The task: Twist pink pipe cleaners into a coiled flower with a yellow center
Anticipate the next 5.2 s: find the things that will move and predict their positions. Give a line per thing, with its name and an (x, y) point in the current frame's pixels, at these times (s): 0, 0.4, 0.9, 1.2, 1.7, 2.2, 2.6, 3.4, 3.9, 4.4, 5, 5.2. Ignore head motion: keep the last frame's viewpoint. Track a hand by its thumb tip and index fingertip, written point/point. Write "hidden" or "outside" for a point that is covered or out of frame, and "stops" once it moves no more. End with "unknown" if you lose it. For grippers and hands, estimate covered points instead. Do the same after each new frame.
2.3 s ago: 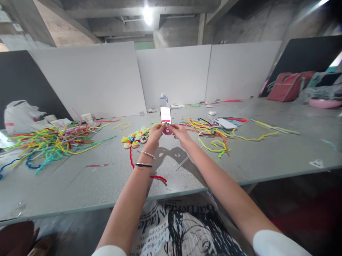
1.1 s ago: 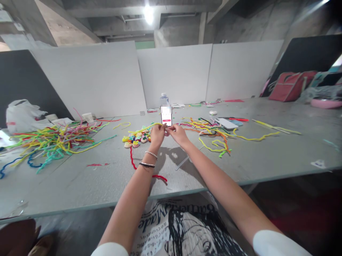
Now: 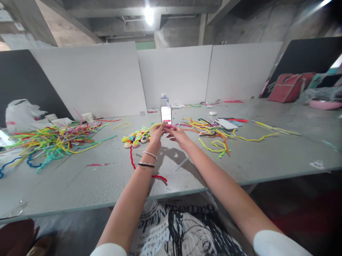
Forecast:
right hand: (165, 129)/(165, 129) (166, 127)/(166, 128) (167, 128)/(166, 129) (168, 127)/(167, 127) (168, 126)/(168, 129) (167, 129)/(168, 132) (167, 129)/(168, 132) (166, 131)/(167, 133) (170, 128)/(170, 129) (173, 125)/(174, 127) (169, 125)/(171, 127) (169, 126)/(171, 127)

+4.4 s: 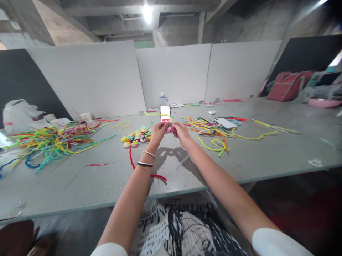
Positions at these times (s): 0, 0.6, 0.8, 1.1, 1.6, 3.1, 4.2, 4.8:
left hand: (169, 123)/(170, 123) (167, 120)/(167, 123) (166, 121)/(167, 125) (165, 124)/(166, 129) (168, 126)/(169, 132) stops

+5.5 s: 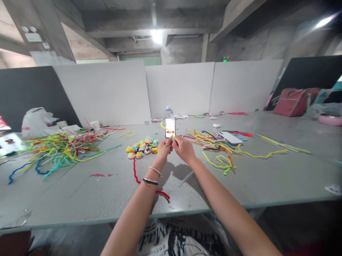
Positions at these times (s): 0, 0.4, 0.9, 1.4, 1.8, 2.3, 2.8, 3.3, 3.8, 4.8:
left hand: (172, 137)/(172, 145) (175, 137)/(175, 139) (175, 137)/(174, 143) (178, 137)/(176, 143) (179, 140)/(176, 143) (178, 140)/(178, 141) (176, 137)/(175, 141) (175, 136)/(174, 141) (170, 135)/(167, 141) (174, 140)/(172, 144)
right hand: (174, 142)/(174, 145) (176, 139)/(175, 143) (175, 139)/(177, 145) (177, 138)/(178, 145) (177, 139)/(177, 145) (177, 136)/(178, 143) (178, 135)/(180, 144) (179, 135)/(180, 144) (174, 142)/(172, 138) (173, 140)/(175, 143)

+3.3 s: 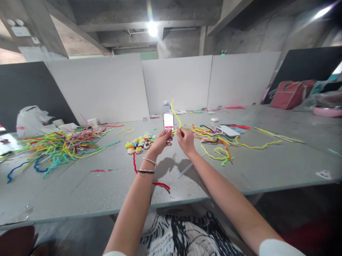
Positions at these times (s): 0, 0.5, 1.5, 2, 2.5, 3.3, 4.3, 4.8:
left hand: (173, 129)/(172, 134) (169, 129)/(166, 135) (173, 133)/(171, 137) (168, 132)/(165, 136) (170, 135)/(168, 138) (171, 133)/(169, 137) (174, 133)/(172, 136) unknown
right hand: (178, 129)/(179, 137) (172, 135)/(171, 131) (172, 134)/(174, 137) (170, 138)/(168, 137) (171, 138)/(169, 139) (171, 136)/(171, 136) (174, 134)/(174, 138) (172, 134)/(171, 136)

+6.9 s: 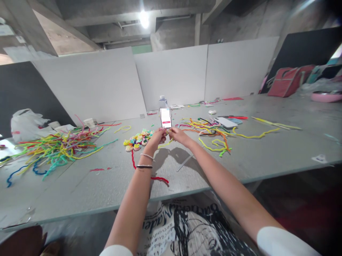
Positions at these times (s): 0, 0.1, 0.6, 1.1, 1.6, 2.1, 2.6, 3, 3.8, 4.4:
pink pipe cleaner coil with yellow stem: (166, 133) (165, 133) (165, 133) (167, 129) (166, 129) (166, 129) (166, 129) (167, 128) (168, 127) (167, 124)
left hand: (167, 129)/(164, 133) (165, 129)/(163, 132) (166, 129)/(164, 132) (166, 125)/(166, 127) (166, 123)/(166, 126) (164, 120)/(166, 126) (164, 120)/(166, 126) (165, 121)/(166, 125) (167, 123)/(169, 127) (164, 122)/(167, 125)
right hand: (167, 132)/(169, 135) (167, 132)/(167, 132) (166, 132)/(167, 132) (167, 128)/(170, 132) (167, 127)/(170, 130) (168, 128)/(169, 130) (168, 128)/(169, 130) (168, 127)/(171, 130) (171, 125)/(172, 125) (165, 128)/(165, 119)

